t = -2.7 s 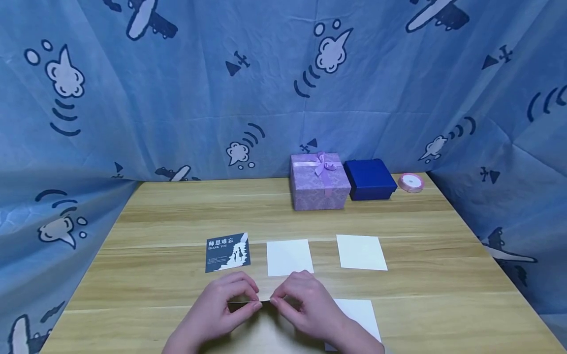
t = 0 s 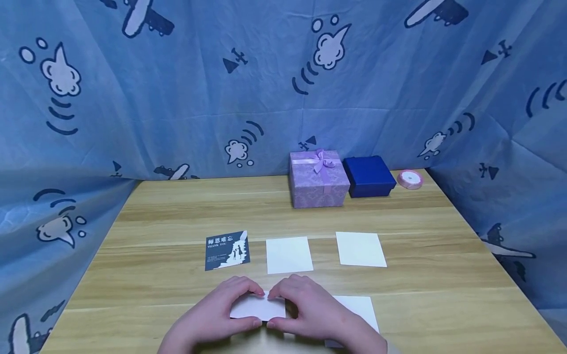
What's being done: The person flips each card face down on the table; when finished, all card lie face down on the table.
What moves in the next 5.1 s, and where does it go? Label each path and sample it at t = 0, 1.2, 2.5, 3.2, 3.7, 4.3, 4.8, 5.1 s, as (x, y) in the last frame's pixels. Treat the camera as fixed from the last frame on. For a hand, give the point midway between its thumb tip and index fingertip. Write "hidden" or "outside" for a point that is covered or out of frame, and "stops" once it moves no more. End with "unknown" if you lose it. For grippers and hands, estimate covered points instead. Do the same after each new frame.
left hand: (273, 308) (273, 314) (275, 287) (246, 248) stops
right hand: (278, 311) (276, 322) (274, 305) (262, 255) (255, 243) stops

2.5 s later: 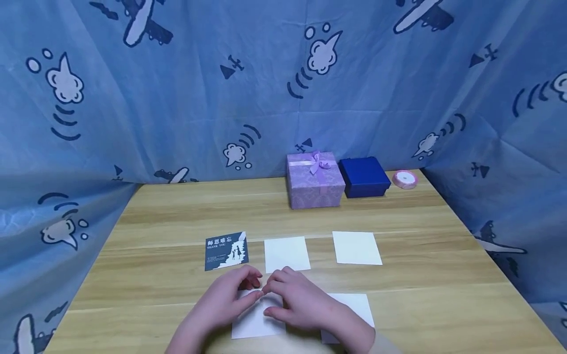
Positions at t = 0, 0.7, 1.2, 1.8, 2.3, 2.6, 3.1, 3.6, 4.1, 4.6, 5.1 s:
dark teal thank-you card: (226, 251) (226, 251) (226, 251) (226, 248) (227, 247) (226, 247) (226, 246) (228, 243) (228, 237) (228, 230) (228, 231)
left hand: (273, 286) (244, 248) (240, 243) (242, 247) (243, 246) (243, 245) (241, 240) (240, 231) stops
right hand: (272, 303) (260, 255) (254, 243) (252, 245) (252, 242) (251, 243) (251, 243) (254, 231) (254, 226) (253, 225) (249, 228)

